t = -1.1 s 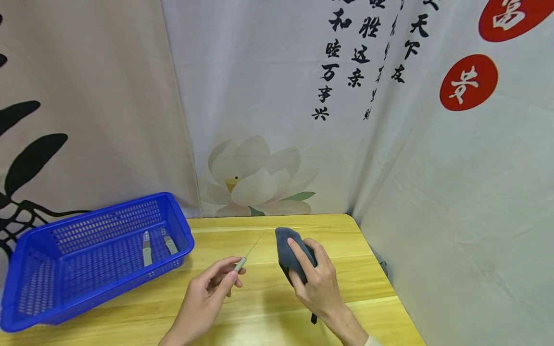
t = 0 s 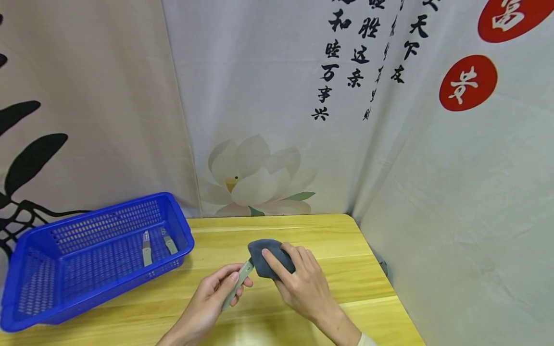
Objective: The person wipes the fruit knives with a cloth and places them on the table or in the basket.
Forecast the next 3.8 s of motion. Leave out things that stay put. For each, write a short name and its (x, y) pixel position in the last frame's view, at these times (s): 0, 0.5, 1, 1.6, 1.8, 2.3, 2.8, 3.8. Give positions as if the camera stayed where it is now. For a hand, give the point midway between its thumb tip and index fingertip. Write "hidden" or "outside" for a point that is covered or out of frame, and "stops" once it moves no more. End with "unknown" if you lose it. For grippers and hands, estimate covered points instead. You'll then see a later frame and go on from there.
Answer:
dark gray cloth: (270, 259) (283, 248) (277, 258) (263, 267) (266, 263) (278, 254) (292, 247) (267, 265)
right hand: (264, 262) (275, 252) (269, 259) (257, 271) (260, 268) (271, 257) (283, 251) (260, 269)

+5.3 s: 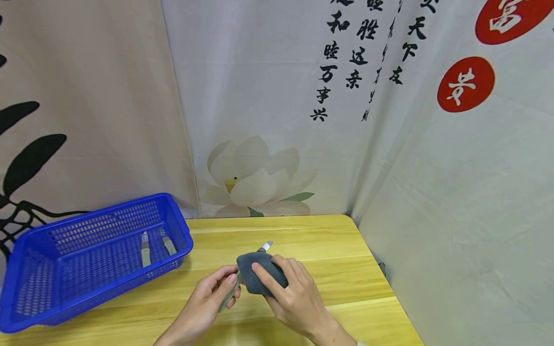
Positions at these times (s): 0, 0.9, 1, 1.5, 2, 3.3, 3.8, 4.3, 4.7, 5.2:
dark gray cloth: (260, 273) (273, 260) (275, 257) (291, 247) (258, 275) (278, 255) (288, 252) (271, 262) (252, 276) (264, 262)
left hand: (236, 269) (236, 273) (236, 273) (235, 273) (234, 269) (232, 275) (226, 276) stops
right hand: (253, 274) (265, 261) (267, 259) (283, 250) (252, 276) (270, 256) (281, 255) (263, 267) (245, 282) (256, 265)

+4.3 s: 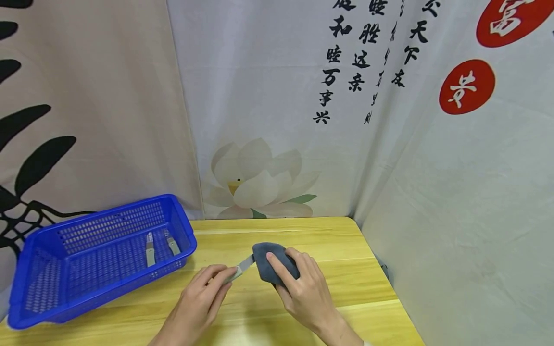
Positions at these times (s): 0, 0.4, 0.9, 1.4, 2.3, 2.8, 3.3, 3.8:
fruit knife with pale green handle: (240, 270) (238, 271) (239, 269) (239, 269) (158, 237) (123, 237) (133, 260) hidden
dark gray cloth: (274, 262) (255, 276) (267, 262) (285, 251) (305, 257) (310, 260) (314, 261) (317, 263)
left hand: (232, 275) (231, 277) (231, 276) (229, 277) (148, 243) (115, 240) (114, 236) (158, 241)
right hand: (265, 267) (248, 282) (259, 265) (277, 254) (299, 259) (304, 260) (307, 262) (309, 263)

